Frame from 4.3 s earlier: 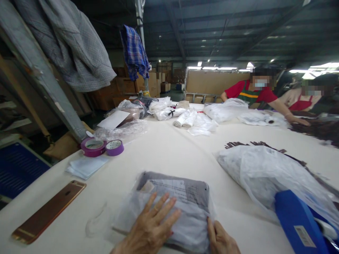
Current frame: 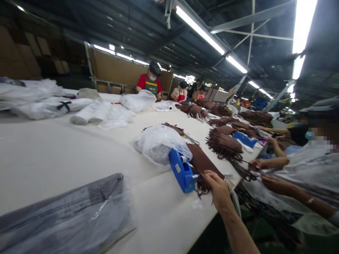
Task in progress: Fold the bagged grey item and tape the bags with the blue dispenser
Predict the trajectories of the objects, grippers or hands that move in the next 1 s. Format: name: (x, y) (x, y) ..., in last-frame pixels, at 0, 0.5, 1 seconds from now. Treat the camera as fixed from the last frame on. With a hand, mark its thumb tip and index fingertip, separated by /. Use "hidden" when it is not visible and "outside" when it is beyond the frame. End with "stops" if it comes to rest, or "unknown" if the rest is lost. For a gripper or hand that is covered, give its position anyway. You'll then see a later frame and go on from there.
right hand: (200, 172)/(199, 174) (193, 186)/(196, 191) (91, 213)/(100, 215)

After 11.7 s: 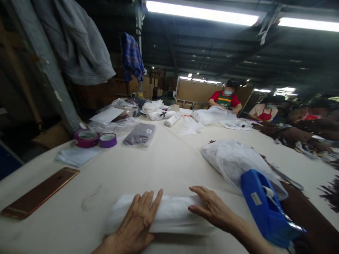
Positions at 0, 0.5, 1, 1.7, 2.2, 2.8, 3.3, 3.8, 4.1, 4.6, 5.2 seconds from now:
stack of printed white plastic bags: (162, 214) (165, 222) (165, 227) (165, 213) (162, 209) (166, 204) (171, 197) (170, 196) (174, 196) (167, 202) (169, 194)
left hand: (147, 228)/(161, 193) (148, 240)/(159, 224) outside/(159, 234) (157, 185)/(160, 172) (157, 171)/(152, 169) (154, 167)/(154, 162) (153, 168)/(155, 161) (147, 163)/(144, 161) (146, 165)/(142, 163) (138, 176)/(137, 170) (159, 170)/(159, 160)
right hand: (189, 210)/(188, 190) (181, 248)/(181, 222) (178, 251)/(168, 235) (179, 241)/(167, 228) unknown

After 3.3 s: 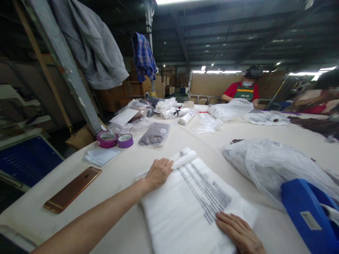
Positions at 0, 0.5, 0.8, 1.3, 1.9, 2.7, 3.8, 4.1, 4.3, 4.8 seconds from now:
stack of printed white plastic bags: (191, 205) (190, 204) (195, 204) (187, 209) (188, 201) (185, 200) (184, 214) (183, 211) (182, 207) (178, 199)
left hand: (170, 171)/(171, 163) (163, 165)/(160, 163) (161, 167)/(157, 164) (154, 178)/(154, 172) (176, 173)/(176, 162) (177, 172)/(173, 160) (165, 210)/(167, 190) stops
right hand: (230, 234)/(215, 221) (228, 234)/(216, 220) (228, 226)/(217, 214) unknown

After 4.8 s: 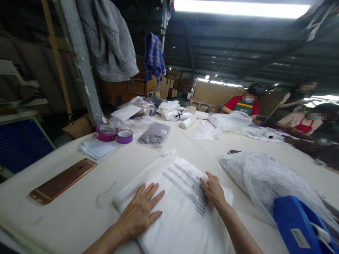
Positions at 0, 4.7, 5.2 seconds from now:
right hand: (202, 179)/(204, 175) outside unknown

